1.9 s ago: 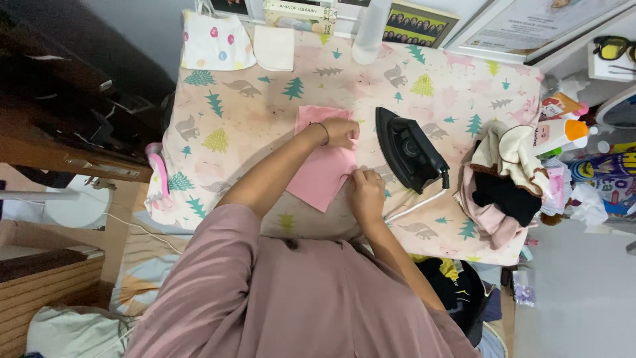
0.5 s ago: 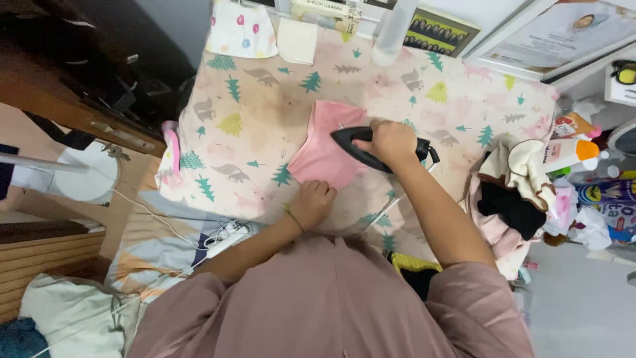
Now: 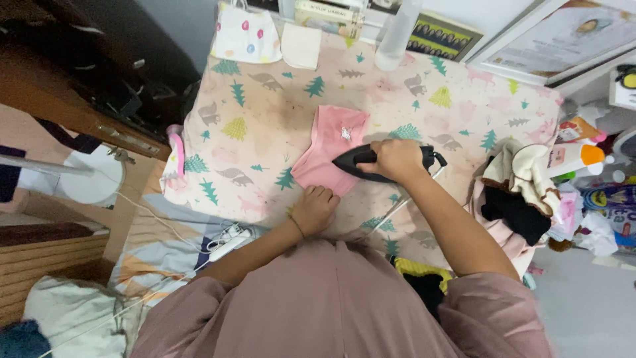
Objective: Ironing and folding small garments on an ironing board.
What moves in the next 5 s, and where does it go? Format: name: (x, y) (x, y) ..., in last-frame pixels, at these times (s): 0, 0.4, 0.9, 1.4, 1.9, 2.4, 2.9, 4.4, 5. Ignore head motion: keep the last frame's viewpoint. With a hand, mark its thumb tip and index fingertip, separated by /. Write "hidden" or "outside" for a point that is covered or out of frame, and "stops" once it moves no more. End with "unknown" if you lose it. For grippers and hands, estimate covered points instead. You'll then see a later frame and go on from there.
black clothes iron: (381, 163) (397, 167) (434, 171) (434, 171) (434, 171) (434, 171) (441, 171) (376, 111) (350, 159)
small pink underwear: (331, 152) (333, 153) (331, 169) (336, 169) (337, 170) (331, 163) (338, 161) (335, 158) (326, 157)
left hand: (331, 209)/(333, 202) (332, 208)/(335, 202) (333, 193)/(331, 192) (367, 130)/(370, 122) (374, 127)/(376, 118) (337, 122)/(330, 112) (341, 131)/(341, 108) (316, 145)/(306, 145) (310, 153)/(302, 152)
right hand: (359, 164)/(378, 151) (373, 166)/(392, 155) (366, 168)/(374, 158) (365, 169)/(375, 164) (365, 167)/(375, 159) (373, 124)/(375, 120) (406, 130)/(420, 111) (352, 104)/(373, 93) (356, 125)/(371, 116)

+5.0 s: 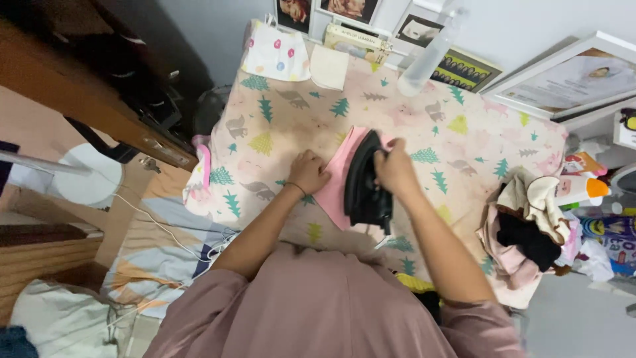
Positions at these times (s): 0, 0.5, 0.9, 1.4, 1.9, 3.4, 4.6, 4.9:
black clothes iron: (368, 183) (357, 180) (359, 174) (354, 193) (395, 170) (385, 170) (362, 140) (361, 146)
small pink underwear: (344, 179) (335, 179) (339, 179) (341, 176) (346, 179) (346, 180) (356, 184) (352, 183)
left hand: (329, 174)/(321, 173) (349, 132)/(341, 129) (353, 128)/(347, 127) (350, 126)/(348, 125) (351, 127)/(347, 127) (345, 129)/(341, 129) (337, 186)/(335, 176) (336, 209)/(339, 188)
right hand: (380, 153)/(394, 145) (365, 146)/(377, 146) (364, 142)/(373, 142) (358, 160)/(368, 158) (403, 141)/(415, 141) (398, 143)/(410, 139) (353, 129)/(355, 112) (352, 138)/(351, 124)

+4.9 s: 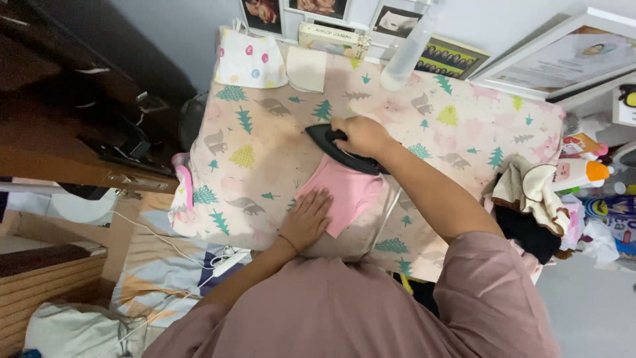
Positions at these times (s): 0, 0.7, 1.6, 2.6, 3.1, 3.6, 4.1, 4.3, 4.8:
black clothes iron: (349, 150) (403, 141) (431, 166) (406, 198) (391, 208) (409, 207) (342, 160) (345, 147) (351, 135)
small pink underwear: (343, 189) (345, 182) (341, 177) (344, 178) (348, 176) (354, 180) (342, 195) (339, 191) (339, 187)
left hand: (329, 218)/(330, 196) (330, 219)/(331, 197) (367, 211)/(369, 201) (360, 219)/(361, 217) (356, 200)/(353, 190) (335, 154)/(327, 148) (322, 186)/(305, 173) (319, 185)/(298, 172) (318, 186)/(304, 180)
right hand: (338, 143)/(336, 129) (394, 129)/(400, 113) (378, 182)/(384, 184) (391, 182)/(416, 182) (375, 199)/(397, 195) (391, 194)/(415, 194) (329, 155)/(349, 142) (325, 147)/(343, 133) (335, 129)/(354, 120)

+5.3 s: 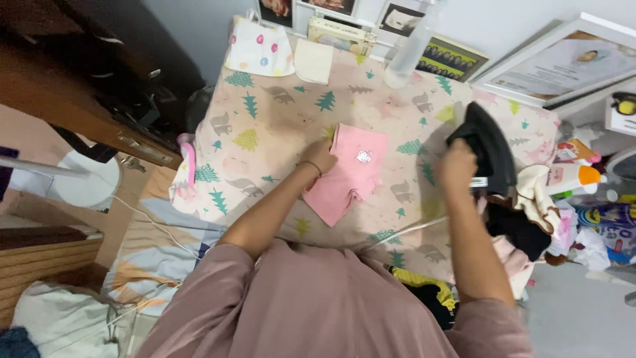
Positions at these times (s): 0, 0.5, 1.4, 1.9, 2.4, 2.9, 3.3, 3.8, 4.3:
black clothes iron: (485, 149) (461, 158) stops
small pink underwear: (347, 173) (361, 169) (354, 179) (350, 188) (364, 195) (360, 193) (362, 187) (338, 173) (340, 167)
left hand: (335, 155)/(329, 145) (368, 156)/(366, 155) (348, 178)/(339, 171) (324, 187)/(302, 185) (336, 206)/(335, 186) (332, 194)/(331, 183) (334, 190)/(331, 169) (315, 172)/(306, 146) (315, 180)/(317, 178)
right hand: (450, 151)/(454, 146) (395, 151)/(403, 121) (390, 173)/(369, 171) (396, 173)/(391, 178) (412, 180)/(406, 184) (403, 192)/(403, 188) (420, 163)/(416, 167) (358, 169)/(363, 158) (361, 187)/(354, 182)

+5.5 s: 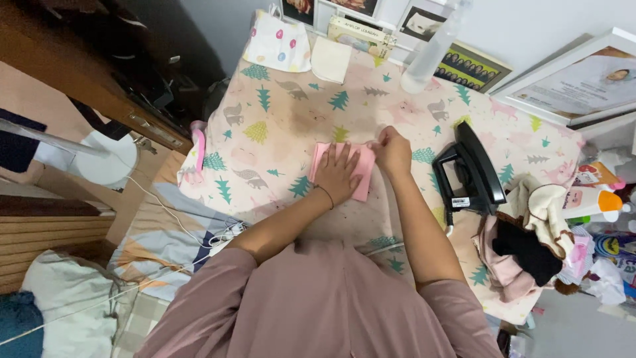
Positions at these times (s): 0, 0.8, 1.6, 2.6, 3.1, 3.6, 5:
black clothes iron: (470, 170) (470, 170) (409, 165) (334, 164) (380, 167) (415, 178) (415, 178)
small pink underwear: (344, 170) (346, 170) (344, 166) (323, 166) (342, 163) (343, 171) (345, 165)
left hand: (359, 177)/(356, 151) (346, 176)/(327, 145) (323, 144)/(316, 144) (316, 144)/(310, 148) (312, 143)/(311, 145) (351, 143)/(349, 146) (350, 155)/(350, 149)
right hand: (368, 147)/(381, 146) (361, 158)/(371, 140) (420, 132)/(444, 129) (333, 139)/(346, 132) (390, 143)/(409, 135) (367, 155)/(365, 134) (336, 193)/(333, 178)

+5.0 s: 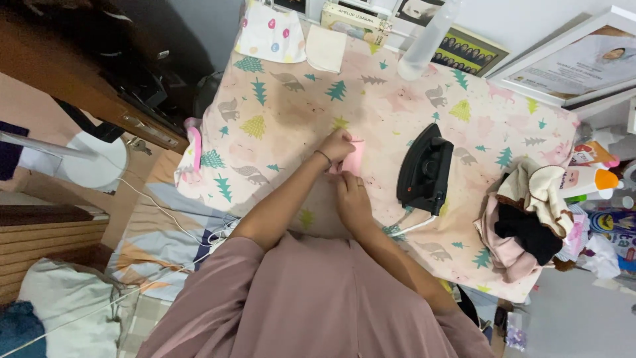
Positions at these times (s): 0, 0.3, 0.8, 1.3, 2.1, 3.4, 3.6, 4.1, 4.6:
black clothes iron: (424, 171) (424, 171) (421, 164) (369, 156) (348, 174) (413, 169) (410, 167) (356, 159) (379, 162)
small pink underwear: (350, 159) (354, 159) (347, 157) (341, 161) (338, 151) stops
left hand: (352, 148)/(351, 141) (351, 147)/(355, 138) (353, 173)/(361, 146) (341, 173)/(317, 142) (323, 185)/(296, 159) (320, 177)/(325, 171) (312, 179)/(317, 168) (302, 152)/(298, 152) (318, 151)/(308, 151)
right hand: (343, 188)/(340, 173) (342, 188)/(339, 177) (425, 153)/(445, 135) (358, 141)/(381, 136) (333, 172)/(346, 154) (370, 176)/(370, 168) (415, 159)/(429, 149) (339, 152)/(364, 143) (359, 153)/(384, 151)

